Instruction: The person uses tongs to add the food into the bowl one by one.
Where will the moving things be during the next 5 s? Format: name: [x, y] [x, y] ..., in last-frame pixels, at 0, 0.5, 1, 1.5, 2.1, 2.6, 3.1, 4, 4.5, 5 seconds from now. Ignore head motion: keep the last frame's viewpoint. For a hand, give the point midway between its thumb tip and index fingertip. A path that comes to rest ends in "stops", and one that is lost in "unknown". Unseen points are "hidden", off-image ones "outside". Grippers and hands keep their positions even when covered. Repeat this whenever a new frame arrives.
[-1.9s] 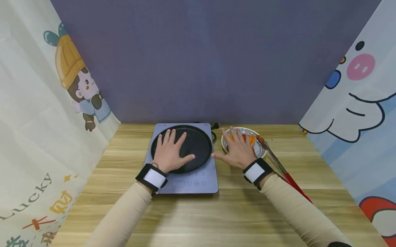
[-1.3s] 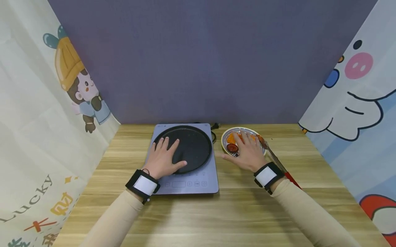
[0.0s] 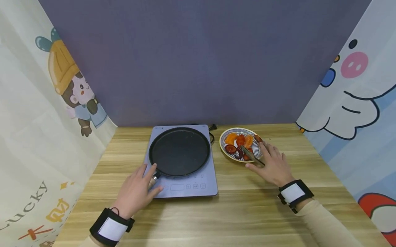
metal tongs with red handle: [259, 161] [259, 161] [259, 161] [271, 167] [272, 166] [272, 166] [273, 166] [272, 159] [271, 152] [269, 151]
left hand: [159, 178] [152, 184] [148, 188] stops
right hand: [257, 155] [266, 159] [277, 166] [279, 176] [281, 178] [280, 177] [281, 175] [282, 172] [284, 164] [282, 162]

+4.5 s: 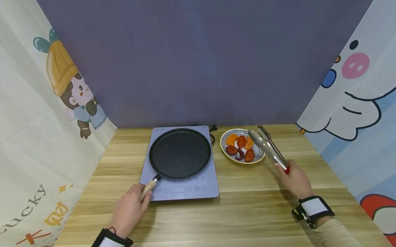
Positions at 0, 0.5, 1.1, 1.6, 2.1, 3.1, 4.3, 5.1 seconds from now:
right hand: [285, 165] [283, 163] [284, 161] [281, 161] [281, 162] [280, 159] stops

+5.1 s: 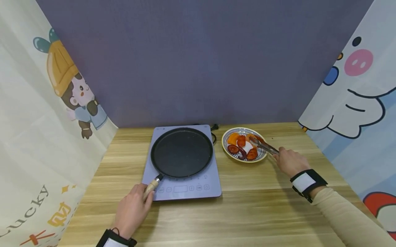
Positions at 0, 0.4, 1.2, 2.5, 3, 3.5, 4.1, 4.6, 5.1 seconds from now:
metal tongs with red handle: [273, 150] [274, 150] [273, 149] [267, 144] [262, 141] [255, 140] [246, 139] [237, 138] [228, 137]
orange salmon piece: [251, 139] [251, 138] [249, 136] [242, 131] [235, 128] [226, 127] [217, 127] [208, 126] [200, 128]
right hand: [282, 157] [283, 156] [282, 156] [277, 151] [271, 148] [264, 148] [256, 147] [247, 145] [238, 145]

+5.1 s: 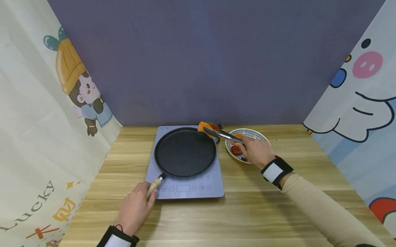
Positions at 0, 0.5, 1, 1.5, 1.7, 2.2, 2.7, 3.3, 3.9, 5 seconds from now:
metal tongs with red handle: [232, 138] [223, 137] [216, 136] [211, 135] [209, 136] [206, 138] [205, 139] stops
orange salmon piece: [204, 128] [194, 129] [189, 128] [184, 129] [182, 129] [181, 134] [180, 136] stops
right hand: [242, 146] [233, 144] [227, 143] [221, 141] [218, 140] [215, 141] [213, 142] [212, 143] stops

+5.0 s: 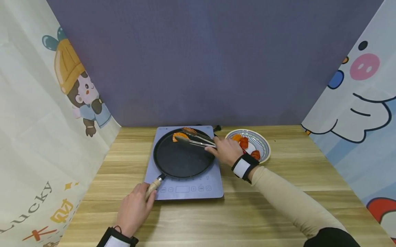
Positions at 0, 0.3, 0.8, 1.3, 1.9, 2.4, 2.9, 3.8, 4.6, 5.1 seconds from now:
metal tongs with red handle: [205, 142] [205, 140] [208, 139] [211, 139] [217, 140] [225, 140] [236, 140] [248, 144] [259, 148] [265, 150]
right hand: [213, 146] [215, 147] [218, 146] [221, 146] [227, 146] [234, 146] [246, 146] [257, 150] [268, 152] [273, 155]

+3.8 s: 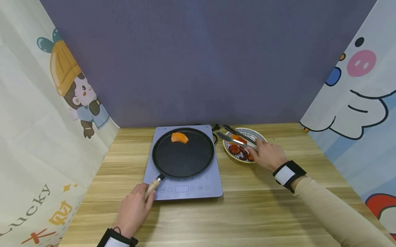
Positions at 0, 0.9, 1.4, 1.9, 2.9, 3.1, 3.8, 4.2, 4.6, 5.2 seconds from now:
metal tongs with red handle: [247, 143] [257, 146] [264, 149] [264, 149] [267, 149] stops
right hand: [256, 148] [266, 150] [272, 153] [274, 154] [277, 156] stops

